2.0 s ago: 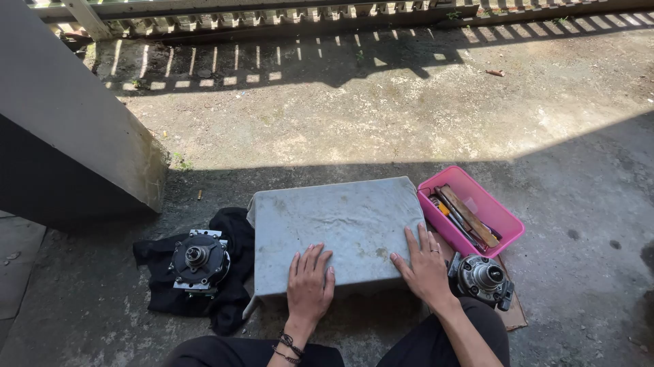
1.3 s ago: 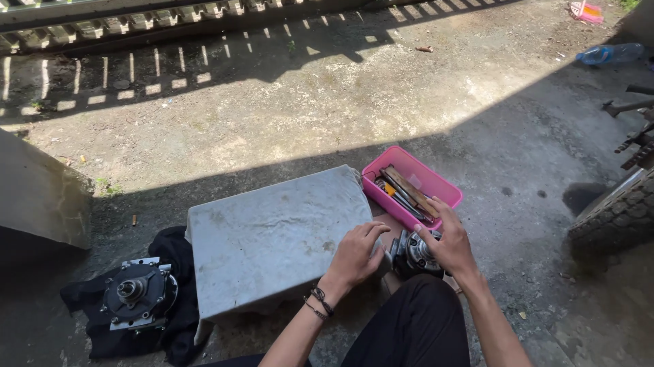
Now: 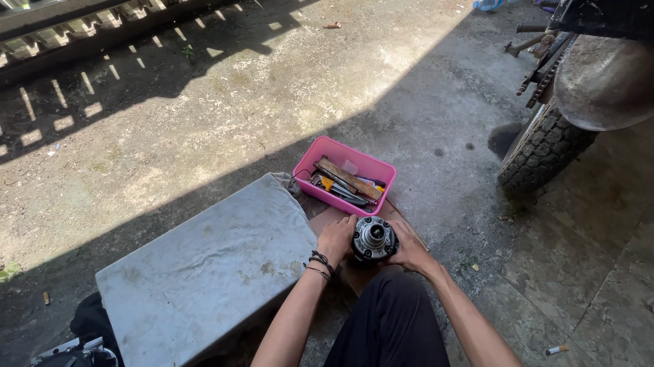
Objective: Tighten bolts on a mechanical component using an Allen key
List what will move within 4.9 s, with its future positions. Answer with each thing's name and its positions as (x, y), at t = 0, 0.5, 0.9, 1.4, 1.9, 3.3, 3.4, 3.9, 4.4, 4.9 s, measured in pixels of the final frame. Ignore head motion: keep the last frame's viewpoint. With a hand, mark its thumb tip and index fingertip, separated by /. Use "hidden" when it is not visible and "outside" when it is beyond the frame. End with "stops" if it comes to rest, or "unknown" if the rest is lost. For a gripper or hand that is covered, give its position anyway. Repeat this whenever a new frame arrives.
silver cylindrical compressor: (373, 241) (373, 242) (373, 242) (379, 237) (370, 225) (142, 286) (142, 287) (152, 287) (157, 286) (160, 285)
left hand: (347, 251)/(353, 221) (343, 239)/(349, 225) (345, 235)/(350, 228) (350, 244)/(353, 222) (336, 241)/(337, 209) (141, 310)/(125, 280) (141, 312)/(126, 279) (142, 312)/(132, 275) (154, 334)/(130, 280) (186, 331)/(128, 321)
right hand: (380, 261)/(380, 218) (381, 258)/(380, 221) (386, 258)/(381, 222) (390, 256)/(389, 218) (389, 243)/(387, 196) (194, 289)/(163, 239) (192, 292)/(163, 241) (199, 290)/(172, 238) (201, 283)/(203, 223) (237, 272)/(230, 250)

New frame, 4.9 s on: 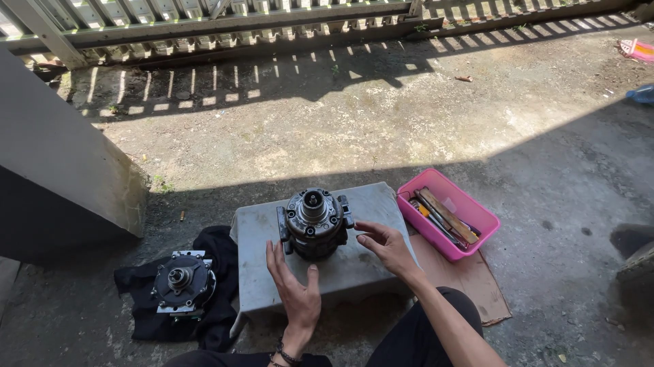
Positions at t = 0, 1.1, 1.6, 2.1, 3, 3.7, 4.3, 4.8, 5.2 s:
pink plastic tool tub: (447, 213) (447, 213) (447, 213) (447, 213) (447, 213) (447, 213) (448, 210) (448, 219) (443, 226)
left hand: (312, 268)/(281, 242) (303, 248)/(266, 220) (309, 250)/(279, 220) (315, 261)/(281, 222) (316, 260)/(281, 224) (313, 252)/(284, 207) (426, 282)/(434, 271) (436, 263)/(443, 243) (431, 268)/(430, 258)
right hand: (359, 241)/(356, 223) (341, 215)/(347, 193) (339, 208)/(332, 194) (314, 230)/(320, 188) (308, 250)/(319, 191) (320, 246)/(330, 190) (460, 253)/(464, 241) (444, 268)/(445, 266) (440, 272)/(445, 272)

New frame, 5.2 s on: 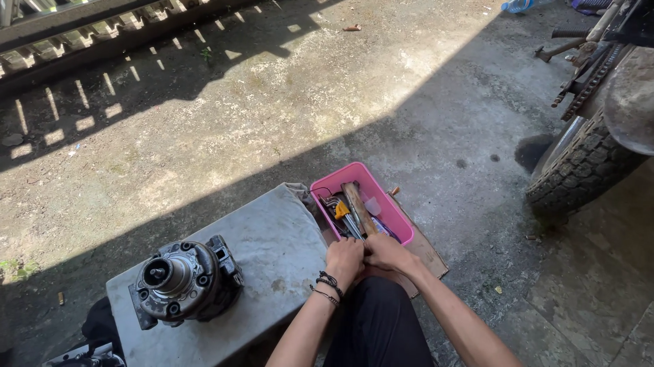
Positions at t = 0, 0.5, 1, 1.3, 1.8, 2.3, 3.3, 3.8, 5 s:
Allen key set in yellow holder: (343, 213) (343, 213) (337, 210) (338, 206) (349, 199) (337, 209) (331, 212) (328, 217) (327, 221)
left hand: (358, 259)/(355, 247) (354, 247)/(353, 235) (353, 243)/(359, 233) (350, 242)/(358, 231) (343, 235)/(342, 213) (348, 225)/(344, 214) (339, 223)/(341, 214) (333, 226)/(340, 222) (335, 229)/(342, 224)
right hand: (366, 261)/(372, 259) (348, 222)/(353, 216) (336, 215)/(348, 213) (339, 210)/(348, 211) (362, 196)/(357, 196) (354, 198)/(344, 201) (341, 196)/(339, 197) (340, 195)/(334, 199) (337, 186)/(337, 192)

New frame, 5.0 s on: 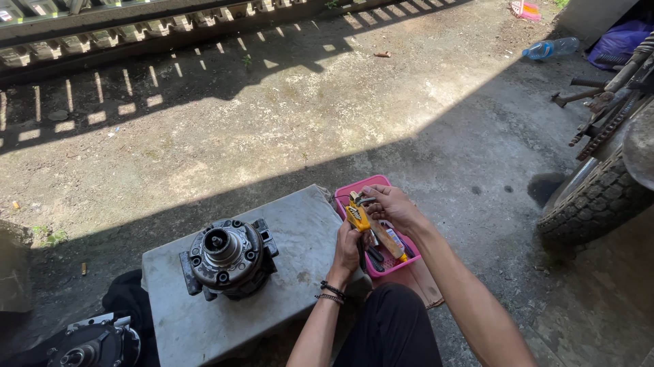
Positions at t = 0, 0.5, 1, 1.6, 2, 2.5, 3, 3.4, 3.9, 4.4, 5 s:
Allen key set in yellow holder: (358, 217) (337, 220) (306, 235) (287, 247) (284, 238) (304, 253) (342, 230) (366, 213) (367, 219) (362, 222) (352, 231)
long silver Allen key: (367, 202) (346, 206) (317, 209) (296, 215) (291, 208) (319, 177) (404, 170) (379, 247) hidden hidden hidden
left hand: (361, 228)/(367, 225) (343, 228)/(350, 225) (315, 239)/(321, 231) (301, 251)/(307, 238) (298, 241)/(306, 235) (314, 253)/(322, 254) (353, 234)/(347, 233) (371, 222)/(363, 213) (382, 235)/(378, 223) (341, 269)/(350, 251) (311, 326)/(318, 300)
right hand: (366, 189)/(363, 195) (346, 204)/(343, 197) (316, 208)/(312, 206) (302, 217)/(301, 218) (295, 196)/(294, 199) (326, 131)/(325, 136) (433, 131)/(430, 135) (358, 221)/(364, 221) (363, 225)/(381, 232) (360, 231)/(375, 235) (363, 242)/(373, 242)

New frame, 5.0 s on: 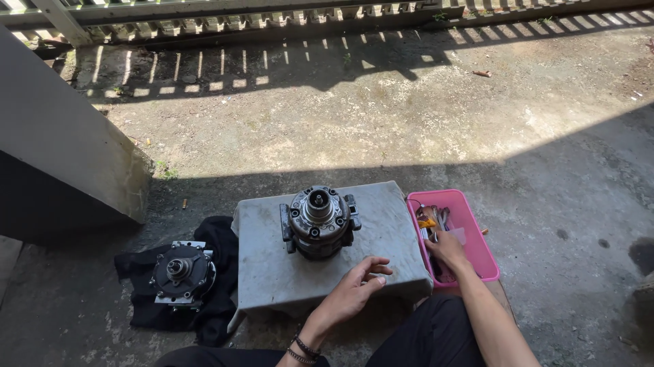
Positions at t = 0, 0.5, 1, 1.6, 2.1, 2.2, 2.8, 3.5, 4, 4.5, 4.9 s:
long silver Allen key: hidden (446, 218) (362, 222) hidden hidden hidden (412, 255) (383, 220) stops
left hand: (381, 281)/(390, 264) (305, 284)/(315, 263) (319, 256)/(296, 176) (323, 247)/(306, 189) (323, 242)/(306, 186) (323, 240)/(305, 186) (333, 230)/(310, 186) (337, 235)/(309, 185) stops
right hand: (426, 241)/(436, 244) (445, 222)/(448, 211) (347, 224)/(349, 218) (335, 216)/(341, 218) (318, 222)/(333, 234) (325, 218)/(340, 230) (337, 223)/(348, 222) (337, 222)/(340, 219) (342, 218)/(348, 218) (343, 216)/(348, 225) (344, 216)/(340, 215)

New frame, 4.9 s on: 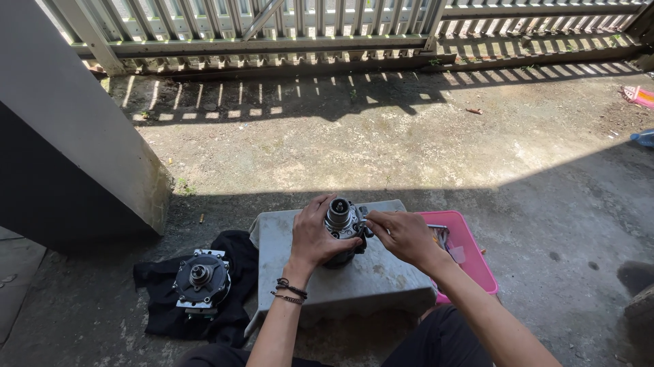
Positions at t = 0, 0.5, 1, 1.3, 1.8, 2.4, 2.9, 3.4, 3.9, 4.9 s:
long silver Allen key: (407, 223) (403, 210) (393, 206) (364, 189) (335, 185) (342, 166) (386, 198) (386, 215) (381, 232) (371, 229)
right hand: (371, 221)/(366, 221) (368, 219)/(372, 218) (394, 203)/(398, 219) (363, 184)/(366, 200) (335, 191)/(335, 198) (338, 157)/(332, 149) (394, 201)/(395, 212) (395, 222)/(400, 228) (395, 241)/(383, 240) (386, 244)/(379, 240)

